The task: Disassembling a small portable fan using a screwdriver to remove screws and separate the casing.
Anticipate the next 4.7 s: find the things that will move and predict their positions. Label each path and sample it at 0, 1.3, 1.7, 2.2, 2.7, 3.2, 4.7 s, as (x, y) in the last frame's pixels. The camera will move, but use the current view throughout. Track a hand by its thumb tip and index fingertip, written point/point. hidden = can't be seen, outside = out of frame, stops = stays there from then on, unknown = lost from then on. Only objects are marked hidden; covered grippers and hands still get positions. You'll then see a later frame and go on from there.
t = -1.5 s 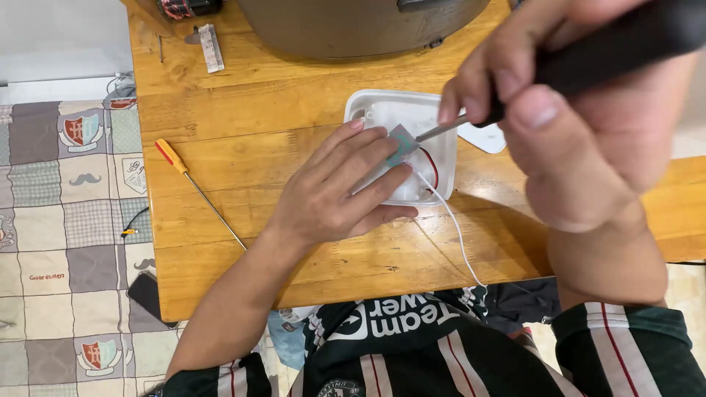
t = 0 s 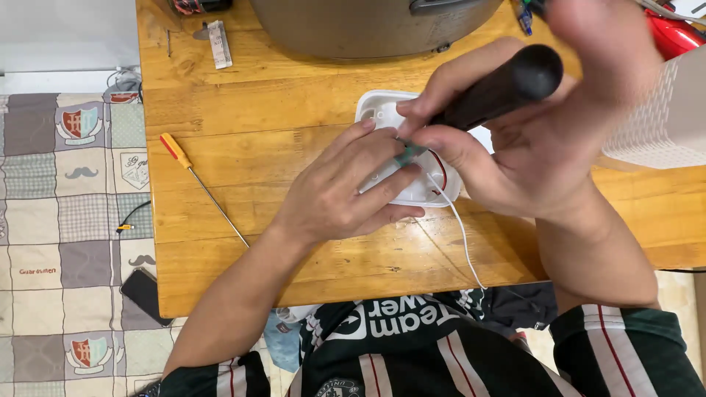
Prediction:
black-handled screwdriver: (485, 97) (459, 105) (461, 105) (453, 113) (454, 102) (447, 98) (461, 103)
right hand: (420, 125)/(519, 30) (437, 131)/(497, 65) (432, 142)/(495, 60) (416, 143)/(483, 70) (430, 143)/(480, 47) (422, 137)/(472, 37) (412, 137)/(485, 49)

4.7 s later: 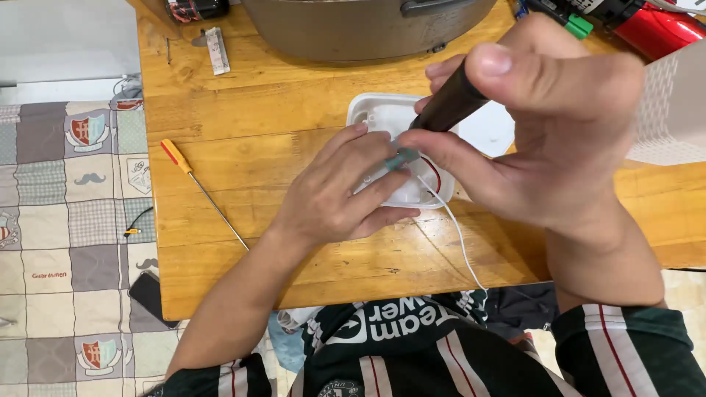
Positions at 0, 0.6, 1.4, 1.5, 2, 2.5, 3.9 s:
black-handled screwdriver: (449, 104) (459, 105) (442, 112) (437, 111) (443, 112) (432, 112) (453, 96)
right hand: (403, 139)/(469, 50) (415, 146)/(485, 49) (411, 146)/(460, 61) (414, 146)/(457, 58) (404, 145)/(461, 64) (398, 142)/(450, 62) (433, 136)/(499, 35)

